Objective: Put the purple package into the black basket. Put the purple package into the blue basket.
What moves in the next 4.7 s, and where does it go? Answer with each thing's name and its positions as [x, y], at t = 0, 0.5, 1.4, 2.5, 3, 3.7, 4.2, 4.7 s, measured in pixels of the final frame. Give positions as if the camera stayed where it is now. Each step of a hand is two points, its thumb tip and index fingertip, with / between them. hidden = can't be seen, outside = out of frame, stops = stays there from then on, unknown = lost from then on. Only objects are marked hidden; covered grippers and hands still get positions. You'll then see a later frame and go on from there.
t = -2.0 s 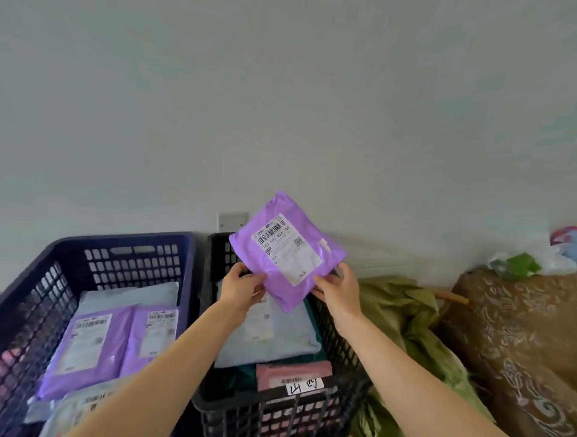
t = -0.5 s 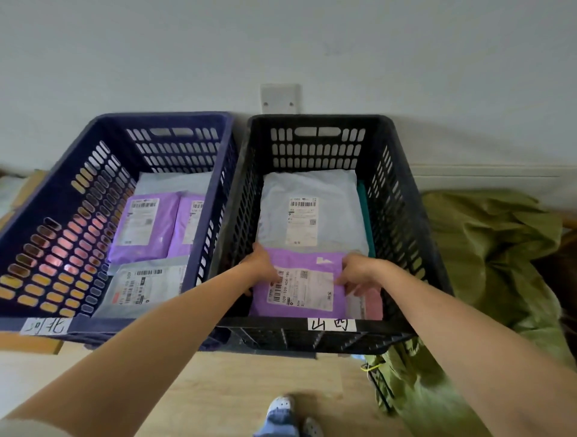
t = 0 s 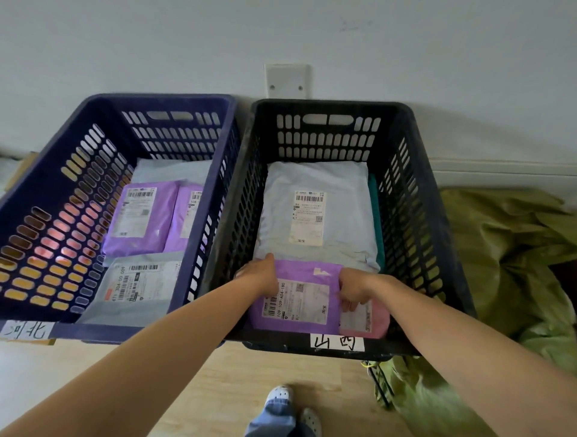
left hand: [270, 288]/[269, 266] [274, 279]/[299, 251] [281, 292]/[309, 270] [271, 293]/[299, 276] [252, 268]/[270, 240] outside outside outside
right hand: [340, 303]/[336, 298] [340, 266]/[336, 253] [331, 294]/[304, 269] [336, 287]/[310, 261] [305, 263]/[292, 232] [48, 244]/[32, 213] outside outside

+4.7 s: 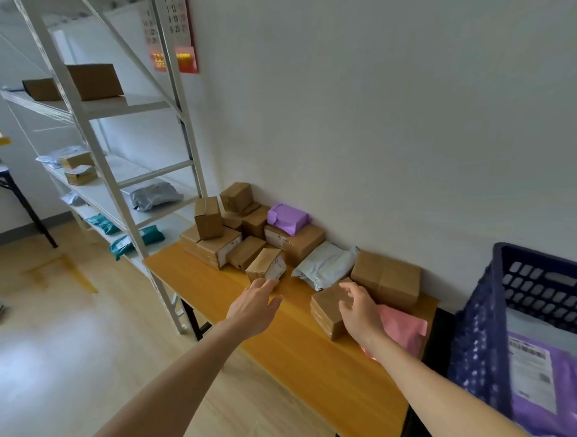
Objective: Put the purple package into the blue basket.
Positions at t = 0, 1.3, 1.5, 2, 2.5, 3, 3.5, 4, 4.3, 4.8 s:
boxy purple package: [288, 218] [284, 215] [285, 217] [284, 207] [294, 197] [297, 217] [279, 207] [254, 204] [242, 211] [257, 266]
left hand: [282, 291]/[280, 277] [268, 215]/[269, 213] [269, 217]/[271, 214] [266, 204]/[270, 203] [273, 182]/[278, 187] [276, 191]/[285, 192] [260, 209]/[265, 201] [232, 209]/[241, 194] [221, 213]/[232, 197] [234, 265]/[251, 248]
right hand: [343, 299]/[341, 282] [291, 228]/[296, 222] [290, 226]/[299, 219] [282, 218]/[295, 208] [298, 214]/[310, 200] [294, 238]/[312, 228] [269, 219]/[277, 215] [247, 215]/[267, 203] [236, 223]/[250, 206] [247, 281]/[266, 265]

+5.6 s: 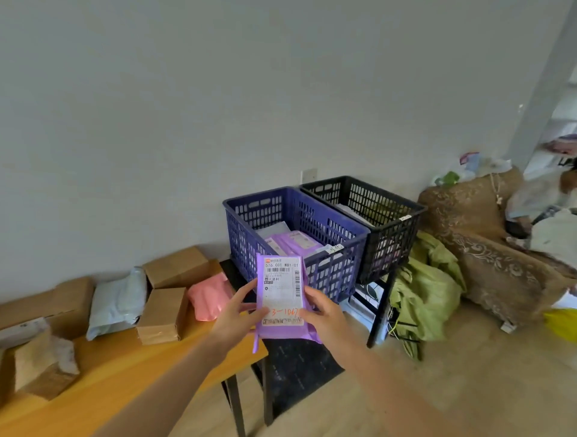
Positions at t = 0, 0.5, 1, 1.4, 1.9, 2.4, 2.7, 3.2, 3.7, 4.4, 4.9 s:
boxy purple package: [283, 296] [343, 241] [326, 201] [310, 214] [296, 233] [294, 256] [294, 260] [296, 265] [296, 270] [294, 274] [293, 279]
left hand: [268, 306]/[259, 279] [318, 257]/[308, 233] [307, 219]/[299, 203] [292, 227]/[286, 216] [281, 244]/[272, 243] [284, 258]/[279, 262] [299, 268]/[272, 250] [305, 271]/[274, 260] [305, 272]/[276, 261] [302, 278]/[279, 260] [301, 281]/[279, 266]
right hand: [299, 309]/[298, 288] [347, 261]/[345, 241] [332, 220]/[327, 206] [314, 230]/[309, 223] [298, 248]/[295, 243] [299, 267]/[294, 266] [300, 272]/[296, 271] [300, 270]/[295, 258] [295, 263]/[295, 269] [299, 266]/[301, 267] [289, 255]/[289, 257]

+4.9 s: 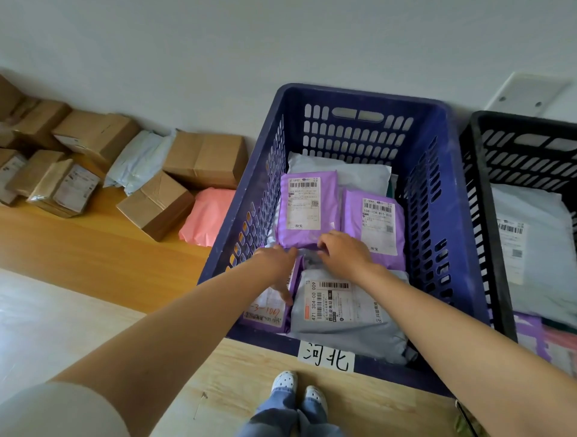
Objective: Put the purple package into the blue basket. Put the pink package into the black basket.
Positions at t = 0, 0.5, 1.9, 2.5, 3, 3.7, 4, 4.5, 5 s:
pink mailer: [207, 216] [207, 216] [207, 216] [207, 216] [207, 216] [210, 212] [210, 214] [199, 216] [164, 213]
left hand: [291, 303]/[295, 247] [291, 300]/[288, 249] [200, 147]/[209, 117] [96, 185]/[118, 162] [147, 239]/[163, 217] [183, 240]/[198, 214] [178, 240]/[202, 217] [167, 228]/[191, 213] [149, 192]/[160, 189]
right hand: [314, 245]/[319, 245] [334, 257]/[331, 246] [250, 167]/[251, 141] [159, 198]/[173, 176] [186, 229]/[199, 216] [215, 233]/[235, 223] [214, 234]/[234, 225] [194, 245]/[221, 230] [176, 227]/[185, 214]

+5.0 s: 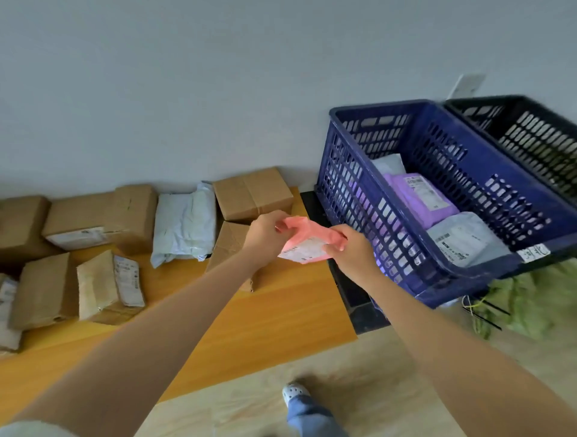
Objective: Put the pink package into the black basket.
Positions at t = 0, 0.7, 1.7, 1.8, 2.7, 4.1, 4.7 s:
pink mailer: [308, 241] [236, 214] [139, 211] [145, 225] [240, 246] outside outside
left hand: [294, 225]/[294, 221] [204, 250]/[187, 240] [112, 236]/[104, 217] [106, 242]/[100, 222] [205, 252]/[198, 232] outside outside
right hand: [326, 247]/[326, 233] [272, 218]/[274, 220] [178, 218]/[213, 182] [172, 225]/[197, 185] [285, 261]/[297, 219] outside outside

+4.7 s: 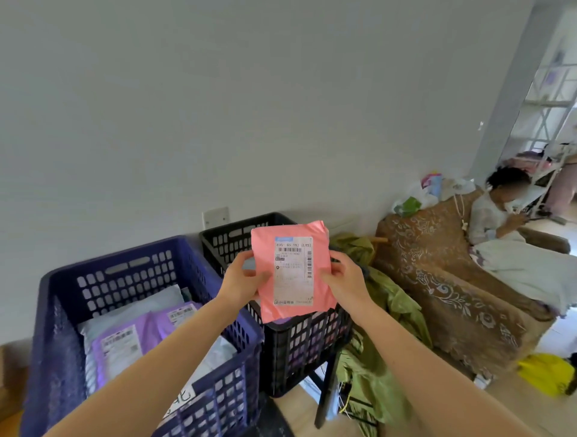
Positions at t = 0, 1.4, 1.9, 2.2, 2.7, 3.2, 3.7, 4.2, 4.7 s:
pink mailer: [293, 270] [314, 298] [316, 310] [317, 308] [316, 315] [315, 314] [312, 294] stops
left hand: [268, 272]/[257, 254] [295, 307]/[293, 307] [297, 314]/[292, 313] [302, 313]/[296, 287] [317, 337]/[307, 299] [312, 329]/[304, 298] [293, 289]/[279, 277] [269, 290]/[246, 282] [167, 405]/[135, 383]
right hand: [322, 268]/[321, 253] [320, 291]/[314, 263] [318, 302]/[308, 279] [319, 303]/[298, 281] [330, 320]/[298, 298] [324, 311]/[298, 297] [303, 279]/[290, 265] [277, 277]/[263, 253] [198, 374]/[167, 345]

